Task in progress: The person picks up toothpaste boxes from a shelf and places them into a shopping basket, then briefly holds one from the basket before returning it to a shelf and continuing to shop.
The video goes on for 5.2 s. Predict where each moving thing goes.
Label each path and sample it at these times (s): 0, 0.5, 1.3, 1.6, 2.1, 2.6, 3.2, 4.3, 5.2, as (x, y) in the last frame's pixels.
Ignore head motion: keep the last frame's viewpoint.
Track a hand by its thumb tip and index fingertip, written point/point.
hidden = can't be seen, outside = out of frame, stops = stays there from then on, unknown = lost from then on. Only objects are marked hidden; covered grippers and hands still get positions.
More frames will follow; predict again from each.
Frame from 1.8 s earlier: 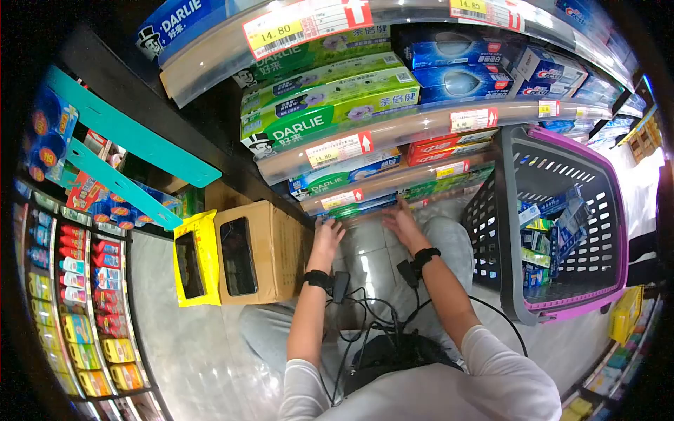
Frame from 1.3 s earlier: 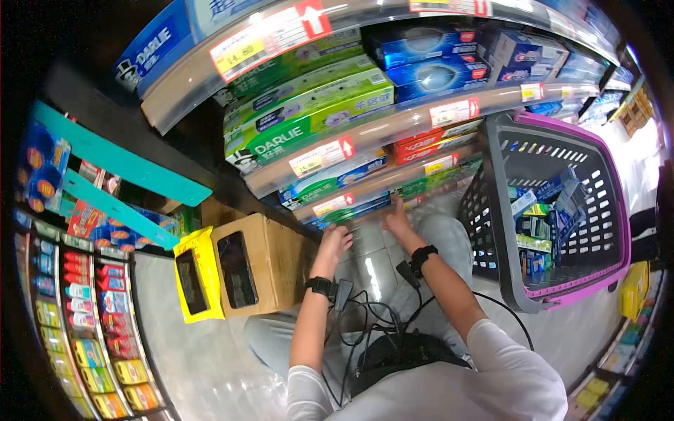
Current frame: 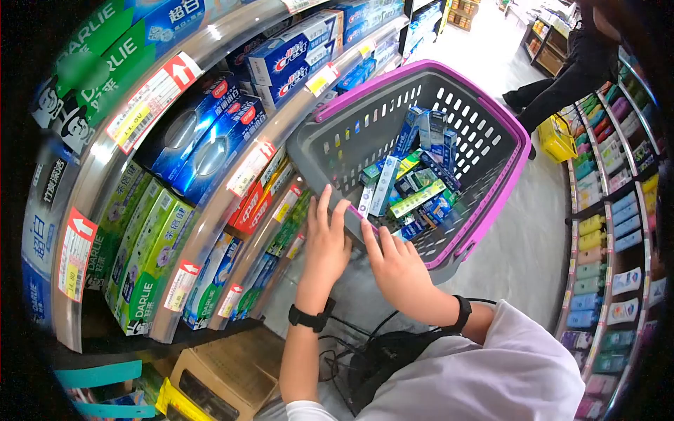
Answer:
left hand: (341, 233)/(346, 202) (339, 244)/(340, 208) (239, 231)/(229, 213) (230, 229)/(227, 213) (240, 235)/(229, 212) (239, 233)/(227, 209) (234, 236)/(226, 208) (234, 232)/(228, 210) (244, 242)/(229, 216)
right hand: (384, 260)/(372, 223) (374, 269)/(365, 230) (359, 244)/(355, 212) (275, 202)/(283, 171) (279, 171)/(289, 152) (279, 178)/(291, 156) (276, 188)/(296, 159) (276, 187)/(292, 157) (276, 195)/(296, 158)

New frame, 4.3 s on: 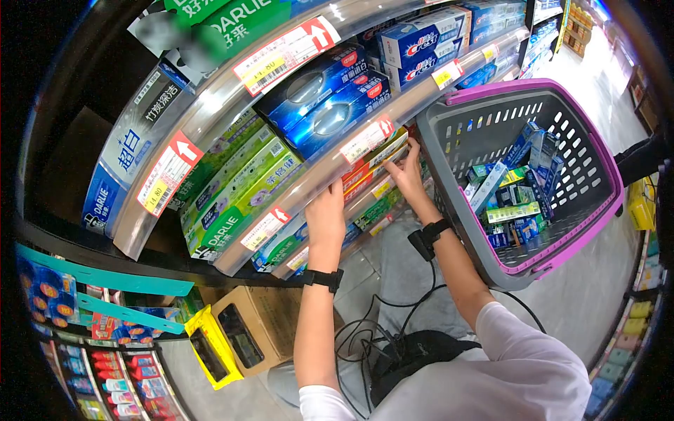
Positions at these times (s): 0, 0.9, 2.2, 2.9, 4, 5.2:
green and blue Darlie toothpaste box: (284, 242) (284, 242) (300, 234) (289, 239) (283, 247) (280, 246)
left hand: (333, 194)/(334, 171) (340, 206)/(333, 178) (294, 270)/(280, 250) (313, 246)/(295, 222) (309, 249)/(292, 226) (304, 254)/(290, 229)
right hand: (385, 163)/(406, 139) (383, 171)/(411, 140) (318, 232)/(310, 213) (325, 242)/(314, 215) (315, 230)/(302, 213) (299, 217)/(296, 208)

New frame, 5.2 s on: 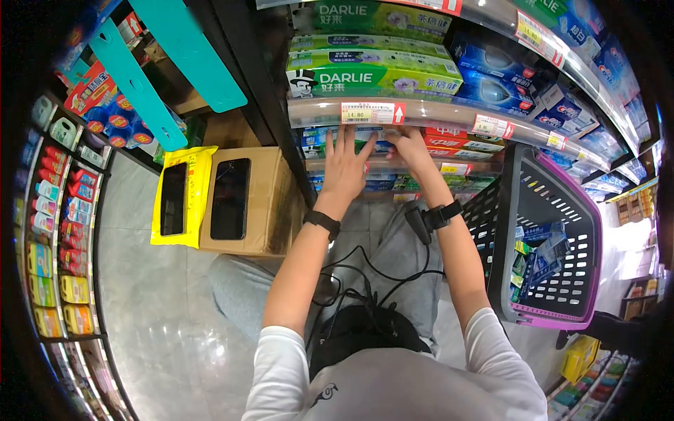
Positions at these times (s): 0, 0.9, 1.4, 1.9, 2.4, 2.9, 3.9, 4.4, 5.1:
left hand: (363, 166)/(376, 135) (361, 166)/(374, 134) (287, 141)/(285, 137) (228, 101)/(247, 109) (249, 101)/(265, 104) (255, 99)/(272, 101) (249, 100)/(267, 96) (248, 97)/(266, 96) (251, 101)/(261, 98)
right hand: (387, 133)/(385, 125) (378, 136)/(374, 129) (376, 139)/(391, 116) (376, 141)/(392, 118) (374, 143)/(396, 120) (367, 140)/(391, 117) (374, 128)/(391, 111) (383, 120)/(390, 113) (375, 122)/(396, 130)

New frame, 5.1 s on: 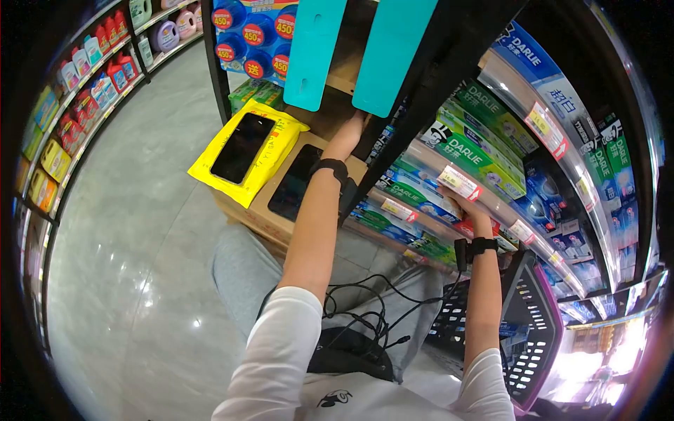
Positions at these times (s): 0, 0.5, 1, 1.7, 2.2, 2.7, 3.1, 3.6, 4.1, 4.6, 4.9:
left hand: (359, 110)/(361, 112) (362, 106)/(366, 111) (360, 107)/(363, 112) (362, 106)/(370, 113) (360, 108)/(363, 113) (347, 124)/(349, 123) (361, 164)/(350, 163) (408, 194)/(410, 179) (426, 165)/(429, 153) (413, 151)/(401, 139) (414, 152)/(404, 138)
right hand: (442, 188)/(454, 202) (442, 191)/(448, 197) (449, 190)/(456, 184) (444, 188)/(447, 182) (446, 189)/(452, 182) (441, 190)/(446, 184) (449, 190)/(455, 183) (456, 189)/(463, 183) (445, 187)/(454, 180) (445, 191)/(459, 184) (453, 221)/(472, 211)

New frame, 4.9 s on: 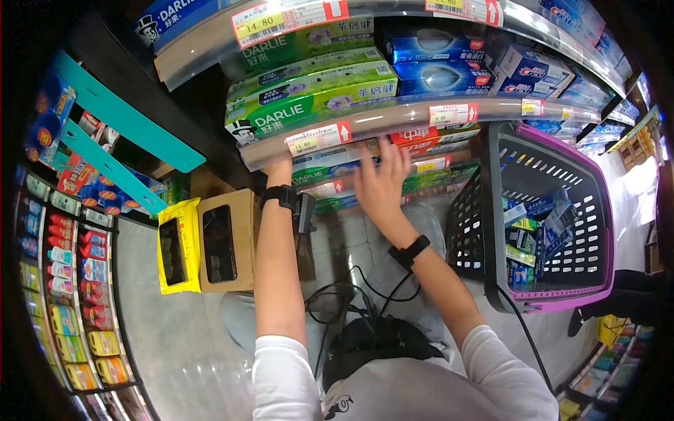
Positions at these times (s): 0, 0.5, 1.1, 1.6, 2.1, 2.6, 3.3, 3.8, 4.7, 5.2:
left hand: (288, 134)/(274, 129) (286, 136)/(273, 130) (285, 137)/(272, 131) (285, 139)/(274, 132) (286, 139)/(275, 132) (288, 142)/(278, 133) (382, 163)/(373, 135) (389, 166)/(394, 150) (396, 174)/(396, 147) (402, 167)/(391, 138)
right hand: (359, 168)/(365, 145) (391, 144)/(413, 121) (384, 127)/(398, 110) (363, 137)/(367, 127) (361, 150)/(363, 143) (363, 157)/(383, 132) (417, 137)/(422, 126) (416, 140)/(424, 118) (462, 137)/(480, 135) (472, 137)/(474, 132)

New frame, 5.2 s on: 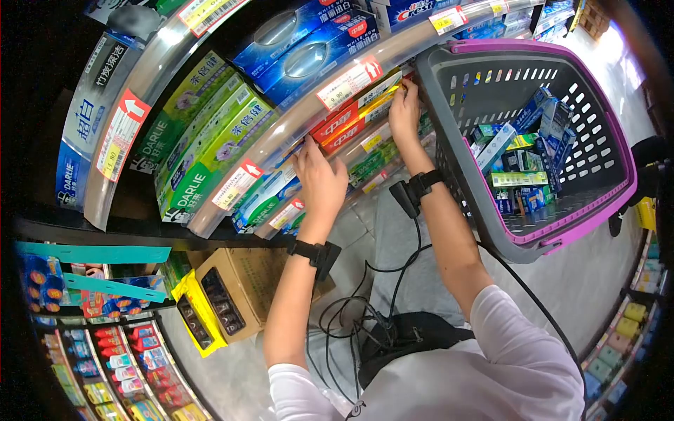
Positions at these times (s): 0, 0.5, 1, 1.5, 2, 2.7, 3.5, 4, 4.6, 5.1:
gray shopping basket with purple handles: (524, 149) (524, 149) (524, 149) (524, 149) (524, 149) (524, 149) (533, 150) (548, 164) (561, 158) (588, 142)
red and white toothpaste box: (356, 108) (355, 108) (353, 108) (352, 109) (351, 109) (351, 111) (337, 117) (337, 117) (337, 117) hidden
red and white toothpaste box: (361, 121) (360, 121) (359, 122) (359, 123) (357, 124) (359, 124) (348, 130) (348, 130) (348, 130) hidden
left hand: (338, 160)/(313, 139) (333, 157)/(312, 140) (337, 159)/(311, 138) (339, 163)/(312, 141) (343, 167)/(313, 147) (336, 162)/(317, 143) (437, 214)/(444, 172) (486, 245)/(516, 233) (474, 218)/(496, 191) (476, 236)/(496, 206)
right hand: (401, 87)/(404, 79) (401, 89)/(402, 86) (392, 92)/(398, 84) (389, 93)/(399, 83) (390, 91)/(401, 83) (387, 100)/(402, 85) (500, 227)/(513, 243) (539, 251)/(549, 259) (497, 258)/(515, 235) (501, 275)/(520, 248)

